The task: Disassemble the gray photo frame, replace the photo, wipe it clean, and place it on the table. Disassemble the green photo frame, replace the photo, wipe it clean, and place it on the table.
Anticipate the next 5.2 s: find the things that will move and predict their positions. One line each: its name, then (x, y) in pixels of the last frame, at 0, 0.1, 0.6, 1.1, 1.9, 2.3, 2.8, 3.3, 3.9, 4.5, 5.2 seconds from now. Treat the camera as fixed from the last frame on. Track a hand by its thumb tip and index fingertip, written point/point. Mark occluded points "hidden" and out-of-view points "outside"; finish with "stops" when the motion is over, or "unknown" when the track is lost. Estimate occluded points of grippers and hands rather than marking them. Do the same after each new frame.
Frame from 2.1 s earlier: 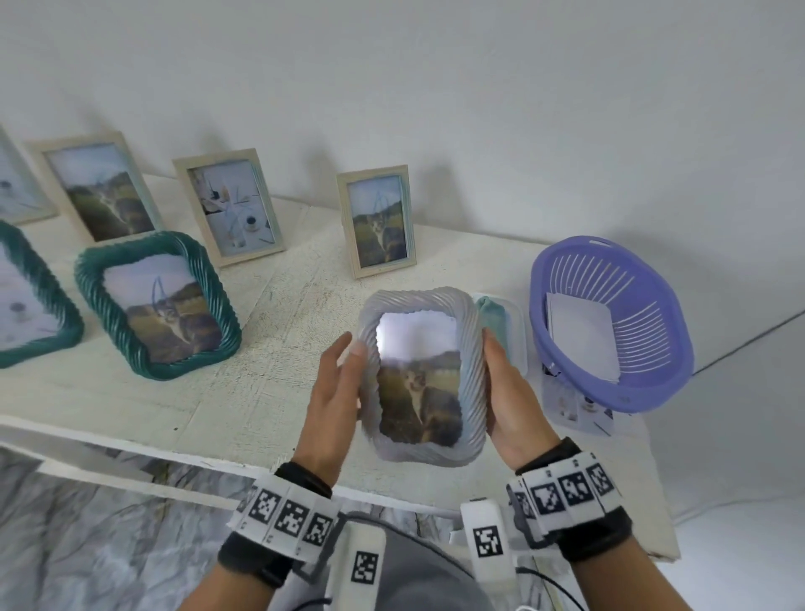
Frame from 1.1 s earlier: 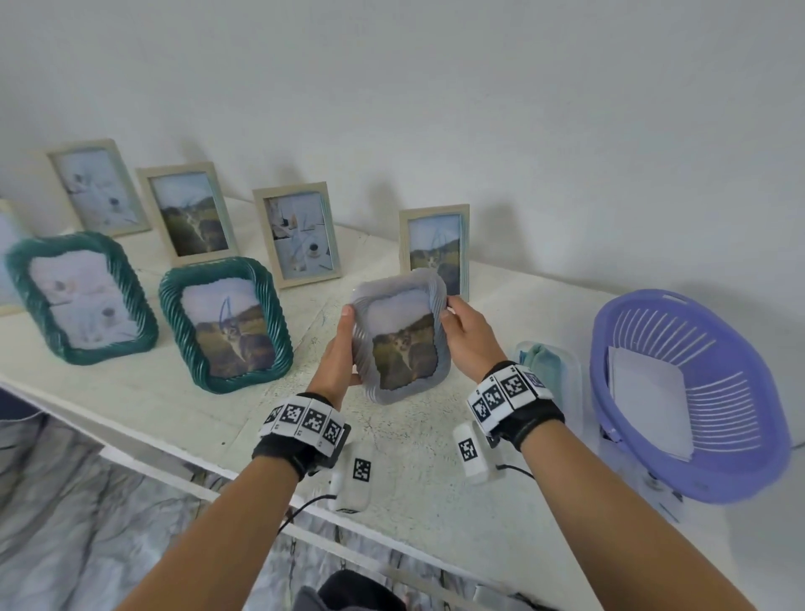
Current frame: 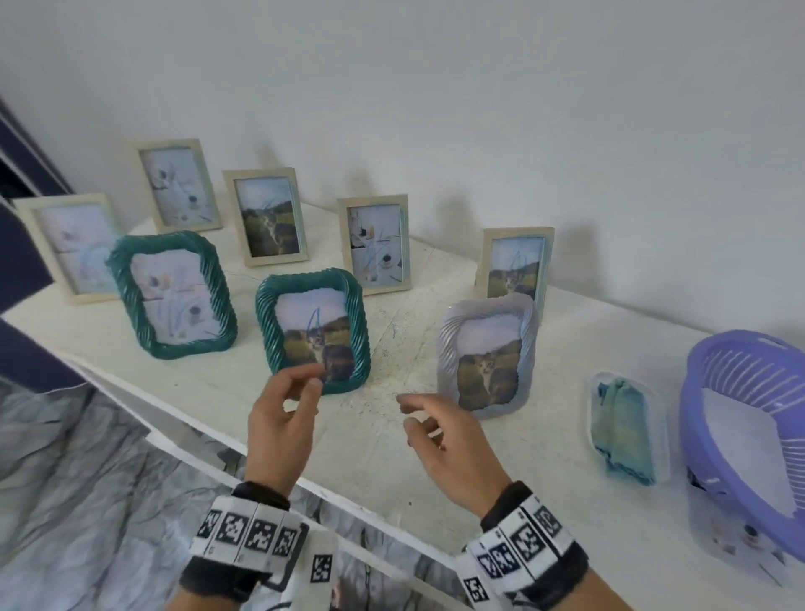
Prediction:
green photo frame: (313, 331) (313, 331) (312, 354) (502, 471) (602, 531) (552, 507) (545, 526) (541, 525) (543, 527) stops
brown backing board: hidden hidden hidden hidden hidden (556, 512) (547, 528) (544, 528) (543, 528) (547, 531) (548, 534)
cat photo: (314, 334) (314, 334) (311, 355) (501, 472) hidden hidden hidden hidden hidden hidden hidden
left hand: (311, 382)/(321, 369) (287, 371)/(276, 345) (263, 370)/(255, 335) (456, 461)/(451, 420) (637, 584)/(591, 479) (503, 473)/(491, 471) (529, 492)/(497, 441) (536, 506)/(498, 446) (538, 503)/(523, 438) (528, 539)/(500, 450) (523, 551)/(496, 452)
right hand: (407, 418)/(394, 396) (379, 387)/(378, 351) (363, 360)/(365, 351) (548, 502)/(551, 480) (664, 497)/(621, 480) (629, 510)/(618, 498) (603, 508)/(602, 474) (597, 510)/(589, 478) (552, 530)/(567, 487) (592, 550)/(584, 523) (601, 606)/outside

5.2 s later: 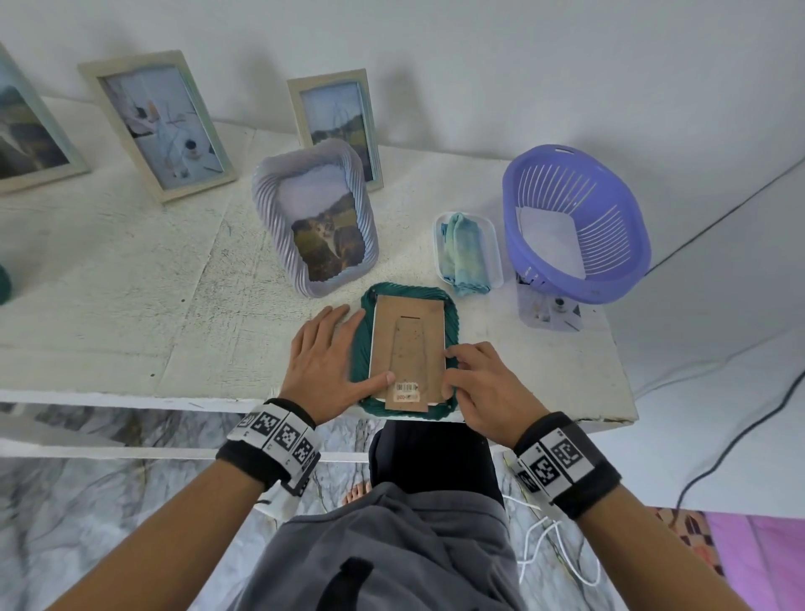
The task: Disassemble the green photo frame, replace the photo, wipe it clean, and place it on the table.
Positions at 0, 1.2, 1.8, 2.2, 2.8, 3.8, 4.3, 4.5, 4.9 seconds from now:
brown backing board: (407, 352) (403, 343) (415, 328) (510, 340) (488, 355) stops
cat photo: hidden hidden (397, 340) (397, 340) (397, 340) (397, 340) (400, 341) (401, 336) (419, 309)
left hand: (392, 374)/(359, 308) (363, 377)/(365, 327) (364, 378)/(368, 337) (365, 378)/(367, 338) (365, 381)/(367, 339) (367, 382)/(366, 338) (367, 384)/(361, 328) stops
right hand: (456, 386)/(451, 403) (373, 383)/(411, 373) (414, 352)/(420, 311) (532, 357)/(510, 320) (476, 383)/(478, 356) (401, 399)/(415, 388) (407, 392)/(411, 391) (414, 387)/(413, 389) (454, 364)/(447, 341)

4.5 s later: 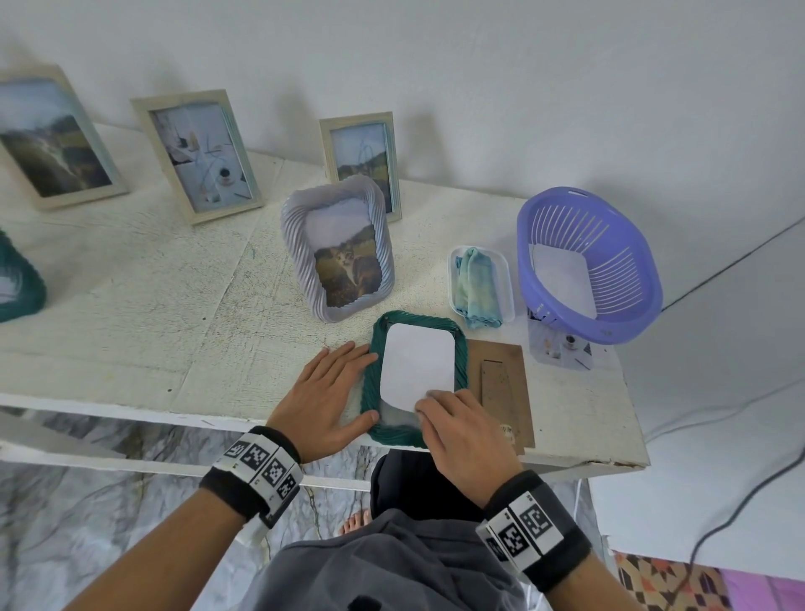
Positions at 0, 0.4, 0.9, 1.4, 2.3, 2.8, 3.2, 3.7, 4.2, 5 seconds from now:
cat photo: (416, 368) (436, 343) (550, 364) (581, 363) (575, 337) (565, 353) stops
white-backed still-life photo: (562, 280) (562, 280) (562, 280) (562, 280) (562, 280) (562, 280) (562, 280) (556, 289) (612, 219) (429, 369)
purple plastic basket: (589, 265) (589, 265) (589, 265) (589, 265) (610, 251) (597, 268) (599, 267) (596, 267) stops
left hand: (377, 412)/(374, 354) (378, 412)/(373, 350) (377, 411)/(372, 352) (486, 336)/(490, 318) (576, 290)/(557, 279) (557, 320)/(547, 300) (567, 324)/(554, 298) (562, 319)/(556, 295) (552, 256)/(546, 239) (369, 354)/(368, 337)
right hand: (424, 417)/(422, 420) (465, 398)/(459, 374) (574, 395)/(566, 378) (602, 417)/(589, 396) (579, 362)/(569, 350) (659, 346)/(659, 353) (578, 247)/(582, 238) (554, 264)/(551, 235) (628, 165)/(606, 157) (468, 366)/(463, 362)

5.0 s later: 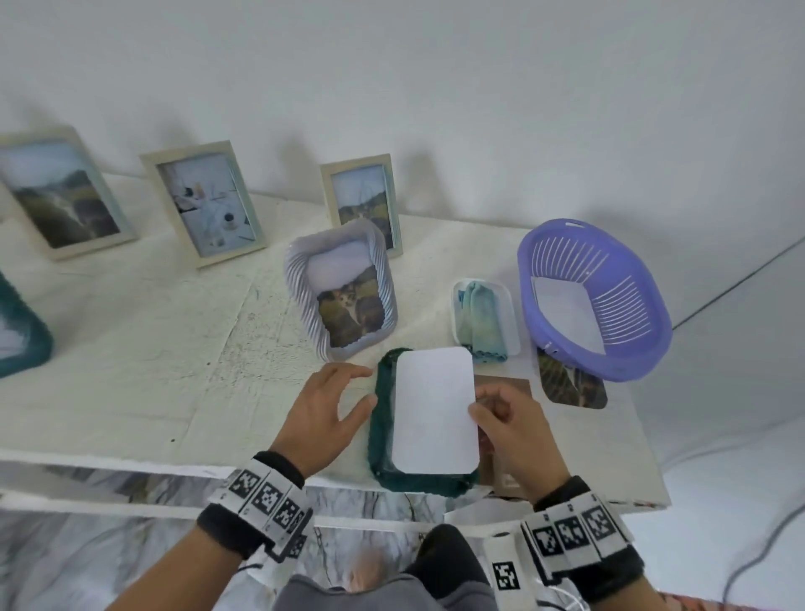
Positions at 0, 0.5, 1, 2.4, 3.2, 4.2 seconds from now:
brown backing board: (502, 422) (502, 422) (502, 422) (434, 421) (424, 423) (424, 423)
white-backed still-life photo: (435, 411) (422, 420) (422, 421) (393, 422) hidden hidden
left hand: (373, 398)/(372, 378) (375, 427)/(383, 404) (376, 431)/(382, 408) (380, 439)/(384, 411) stops
right hand: (474, 407)/(470, 403) (456, 413)/(458, 402) (455, 415)/(455, 398) (414, 415)/(452, 381) (403, 420)/(444, 384) (407, 419)/(442, 391)

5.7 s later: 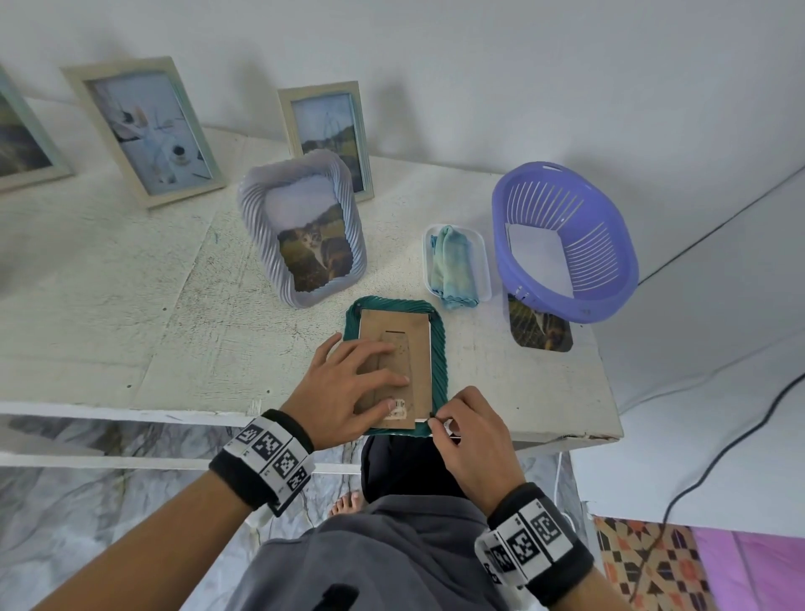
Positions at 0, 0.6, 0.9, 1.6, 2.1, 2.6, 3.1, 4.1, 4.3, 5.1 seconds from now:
left hand: (393, 403)/(402, 383) (374, 388)/(399, 369) (340, 409)/(340, 401) (346, 429)/(354, 410) (351, 388)/(355, 378) (386, 378)/(390, 348) (384, 377)/(389, 346) (371, 327)/(362, 315) (372, 330)/(362, 314) (369, 296)/(391, 291)
right hand: (432, 421)/(441, 427) (401, 432)/(403, 401) (394, 440)/(400, 404) (392, 437)/(396, 406) (396, 414)/(397, 378) (435, 342)/(432, 314) (437, 342)/(431, 313) (402, 368)/(409, 329) (403, 368)/(410, 328) (397, 335)/(397, 318)

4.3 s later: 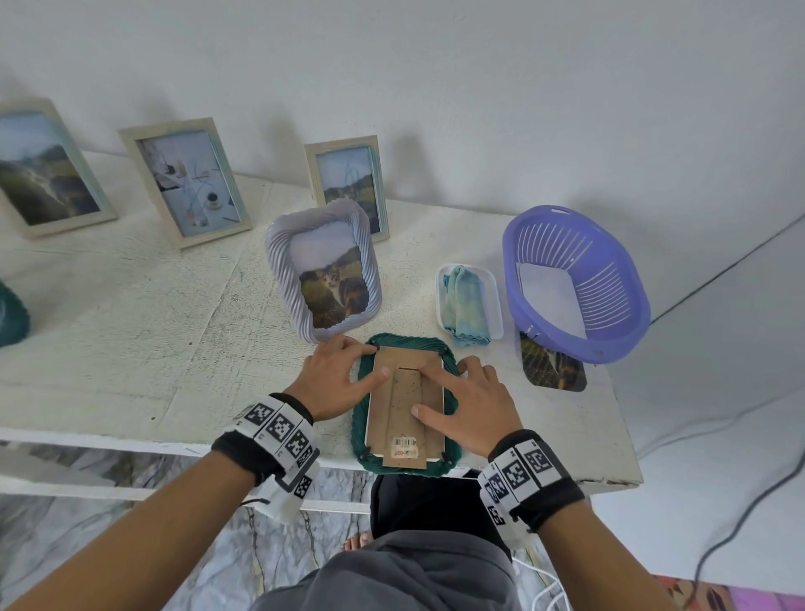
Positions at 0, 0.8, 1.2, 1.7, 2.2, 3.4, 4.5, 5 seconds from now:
teal wiping cloth: (464, 305) (464, 305) (464, 305) (458, 289) (453, 284) (388, 410) (419, 385) (419, 399)
left hand: (387, 368)/(377, 350) (385, 337)/(406, 331) (360, 398)/(364, 368) (355, 397)/(367, 370) (357, 398)/(368, 368) (358, 398)/(369, 367) (368, 399)/(371, 367) (368, 398)/(372, 364)
right hand: (417, 406)/(423, 366) (411, 374)/(411, 357) (442, 391)/(440, 399) (449, 303)/(462, 293) (459, 297)/(466, 278) (408, 421)/(382, 407) (438, 402)/(423, 386) (434, 414)/(420, 391)

